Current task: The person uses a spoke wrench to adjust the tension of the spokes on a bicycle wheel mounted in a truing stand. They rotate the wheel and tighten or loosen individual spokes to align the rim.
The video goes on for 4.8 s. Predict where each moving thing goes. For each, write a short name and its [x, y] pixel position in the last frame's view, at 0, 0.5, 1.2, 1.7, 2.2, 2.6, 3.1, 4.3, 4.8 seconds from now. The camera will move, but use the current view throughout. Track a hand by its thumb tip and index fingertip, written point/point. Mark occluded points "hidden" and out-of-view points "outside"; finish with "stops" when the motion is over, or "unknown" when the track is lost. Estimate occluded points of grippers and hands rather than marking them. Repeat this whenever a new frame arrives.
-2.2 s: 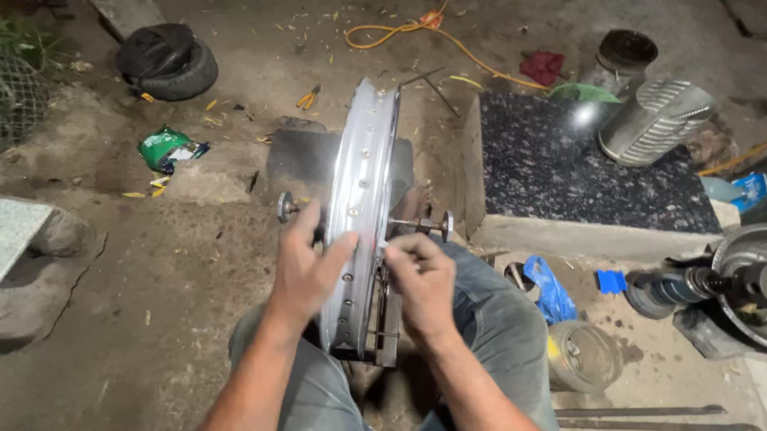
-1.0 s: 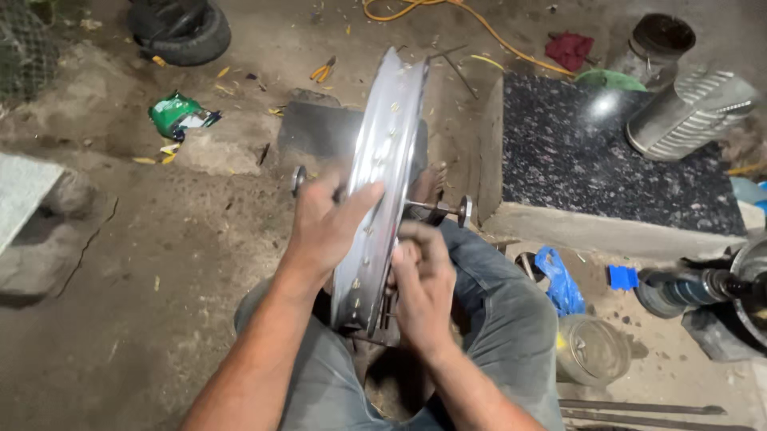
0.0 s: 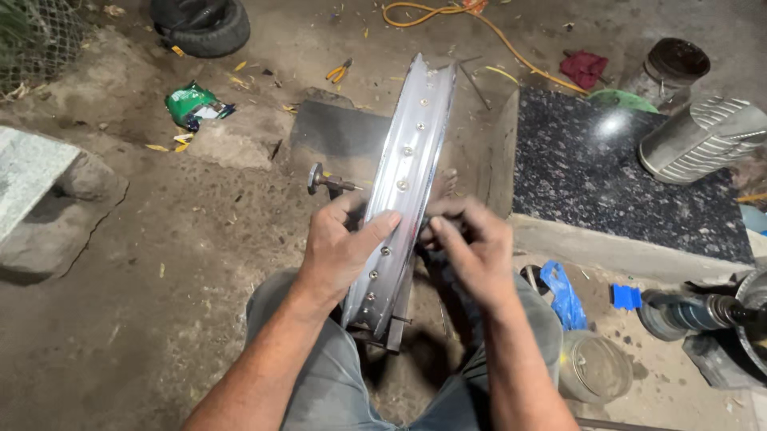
small metal spoke wrench: [441, 223] [444, 206] [444, 217] [444, 225] [460, 222] [448, 230] [433, 240] [432, 250] [440, 239]
left hand: [393, 217]/[393, 202] [390, 219]/[393, 204] [399, 209]/[395, 206] [396, 211]/[404, 204] [398, 212]/[408, 198] [398, 206]/[403, 197] [392, 214]/[405, 213] [398, 213]/[389, 185] [392, 213]/[409, 216]
right hand: [431, 219]/[427, 208] [443, 200]/[444, 197] [408, 254]/[405, 258] [433, 220]/[441, 228] [435, 224]/[439, 223] [409, 246]/[408, 243] [418, 234]/[417, 243] [438, 252]/[428, 246] [444, 237]/[433, 235]

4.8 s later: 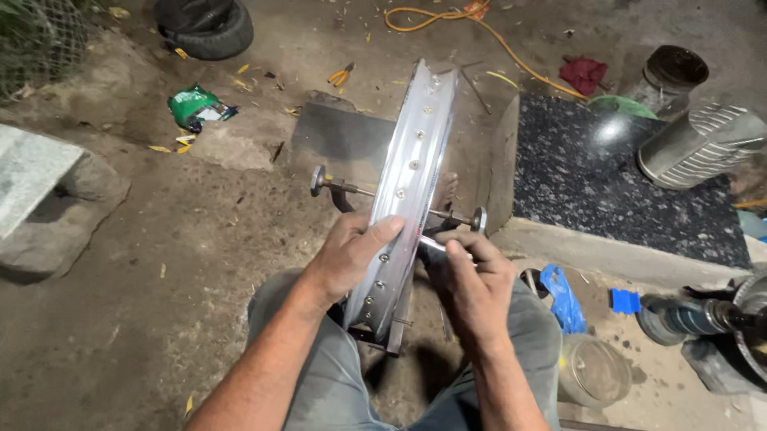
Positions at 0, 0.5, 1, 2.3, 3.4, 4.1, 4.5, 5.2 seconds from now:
small metal spoke wrench: [441, 248] [441, 242] [444, 192] [419, 256] [447, 195] [445, 226] [444, 243] [450, 220]
left hand: [394, 222]/[411, 224] [395, 224]/[412, 226] [395, 230]/[415, 226] [397, 226]/[408, 199] [398, 224]/[408, 210] [395, 217]/[404, 209] [391, 231]/[389, 193] [393, 246]/[405, 219]
right hand: [446, 246]/[434, 243] [446, 242]/[435, 246] [431, 196]/[434, 182] [420, 259]/[418, 247] [444, 198]/[446, 186] [400, 258]/[403, 261] [430, 235]/[430, 237] [444, 224]/[450, 214]

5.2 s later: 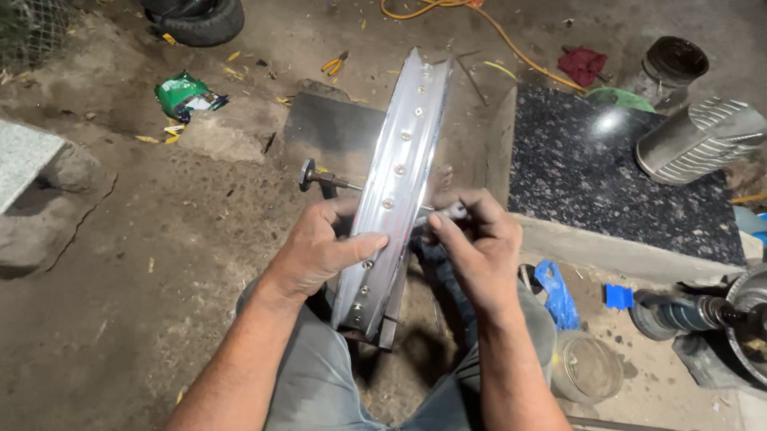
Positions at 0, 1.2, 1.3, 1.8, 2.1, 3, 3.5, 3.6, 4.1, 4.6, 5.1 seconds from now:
small metal spoke wrench: [442, 215] [429, 245] [427, 246] [431, 250] [439, 205] [430, 240] [434, 245] [435, 247] [436, 216] [413, 279] [415, 249]
left hand: [381, 243]/[395, 214] [384, 222]/[384, 201] [383, 221]/[384, 206] [380, 235]/[396, 221] [383, 234]/[399, 221] [384, 211]/[377, 190] [384, 224]/[397, 214] [382, 221]/[399, 215] [381, 228]/[402, 225] [386, 223]/[400, 226] [384, 231]/[393, 190]
right hand: [436, 220]/[442, 209] [411, 239]/[408, 247] [408, 238]/[409, 249] [411, 241]/[417, 254] [419, 193]/[419, 198] [421, 230]/[419, 239] [426, 240]/[430, 251] [424, 240]/[426, 251] [424, 216]/[437, 190] [414, 276]/[417, 272] [415, 255]/[416, 233]

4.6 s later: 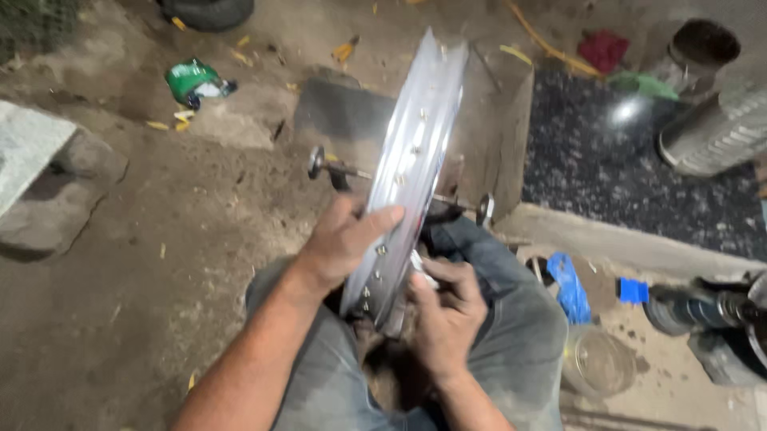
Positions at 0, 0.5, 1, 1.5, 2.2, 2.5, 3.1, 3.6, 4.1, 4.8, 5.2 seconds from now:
silver spoked wheel: [404, 181] [404, 186] [408, 184] [411, 186] [412, 188] [408, 188] [408, 185] [414, 177] [413, 206] [385, 191] [394, 187]
small metal spoke wrench: [423, 271] [424, 241] [435, 231] [447, 221] [451, 223] [453, 223] [457, 179] [475, 197] [491, 214] [453, 234] [431, 245]
left hand: [396, 214]/[410, 217] [394, 221]/[403, 181] [397, 219]/[397, 196] [402, 222]/[402, 201] [404, 212]/[405, 199] [401, 206]/[394, 177] [399, 213]/[409, 199] [402, 217]/[413, 187] [426, 214]/[426, 191] [373, 225]/[374, 188] [383, 221]/[400, 219]
right hand: [424, 268]/[427, 263] [425, 247]/[425, 225] [429, 225]/[426, 214] [445, 216]/[446, 204] [412, 245]/[415, 250] [449, 216]/[447, 214] [453, 186]/[458, 170] [463, 182]/[467, 174] [451, 201]/[449, 189] [422, 228]/[421, 231] [408, 236]/[412, 242]

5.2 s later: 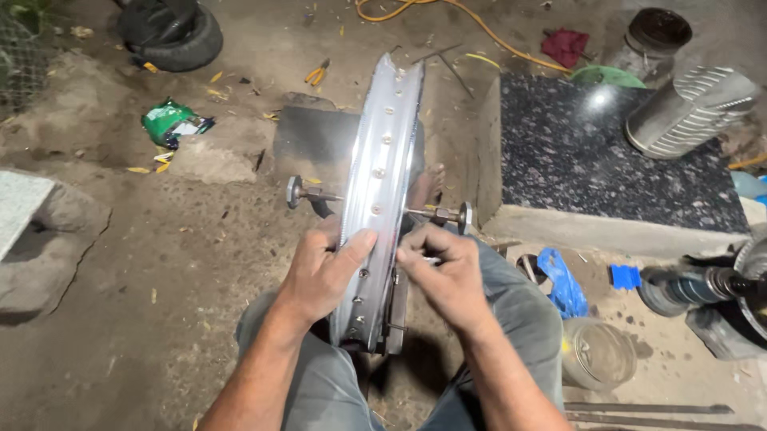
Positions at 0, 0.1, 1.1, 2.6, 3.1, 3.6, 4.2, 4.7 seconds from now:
silver spoked wheel: [380, 202] [387, 203] [384, 204] [381, 206] [393, 203] [393, 198] stops
small metal spoke wrench: [422, 257] [430, 219] [423, 252] [415, 240] hidden hidden hidden [441, 235]
left hand: [371, 237]/[389, 234] [376, 237]/[394, 224] [382, 216]/[369, 181] [382, 224]/[388, 195] [386, 229]/[391, 214] [386, 230]/[389, 212] [385, 228]/[388, 215] [387, 228]/[382, 203]
right hand: [398, 250]/[403, 256] [410, 224]/[413, 225] [429, 242]/[427, 246] [420, 251]/[415, 231] [419, 230]/[417, 216] [423, 219]/[426, 208] [397, 261]/[402, 260] [427, 231]/[424, 225]

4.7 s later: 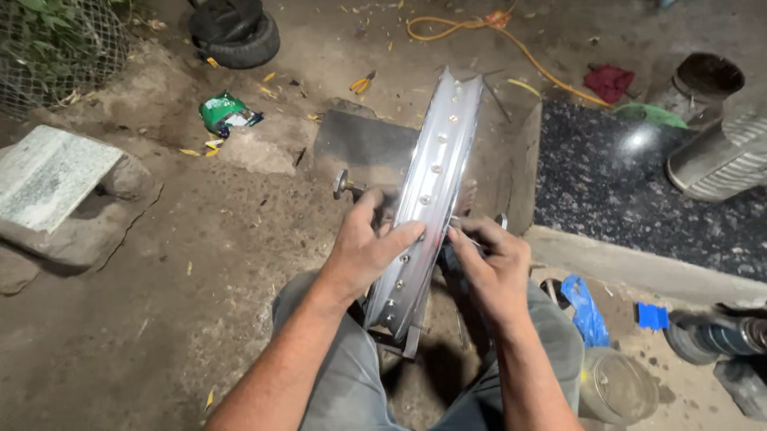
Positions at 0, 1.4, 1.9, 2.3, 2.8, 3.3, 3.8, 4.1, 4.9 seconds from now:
small metal spoke wrench: [467, 239] [457, 249] [469, 248] [460, 245] [447, 242] [449, 242] [452, 242] [446, 250] [447, 249]
left hand: [417, 229]/[413, 206] [419, 208]/[420, 188] [416, 225]/[433, 222] [415, 225]/[431, 210] [414, 222]/[424, 211] [417, 212]/[415, 190] [415, 220]/[415, 197] [413, 223]/[429, 220] [418, 225]/[434, 222]
right hand: [454, 235]/[451, 229] [449, 249]/[447, 250] [443, 231]/[443, 232] [443, 193]/[447, 179] [456, 238]/[448, 245] [450, 235]/[441, 263] [456, 243]/[464, 271] [450, 247]/[459, 277] [457, 243]/[468, 271]

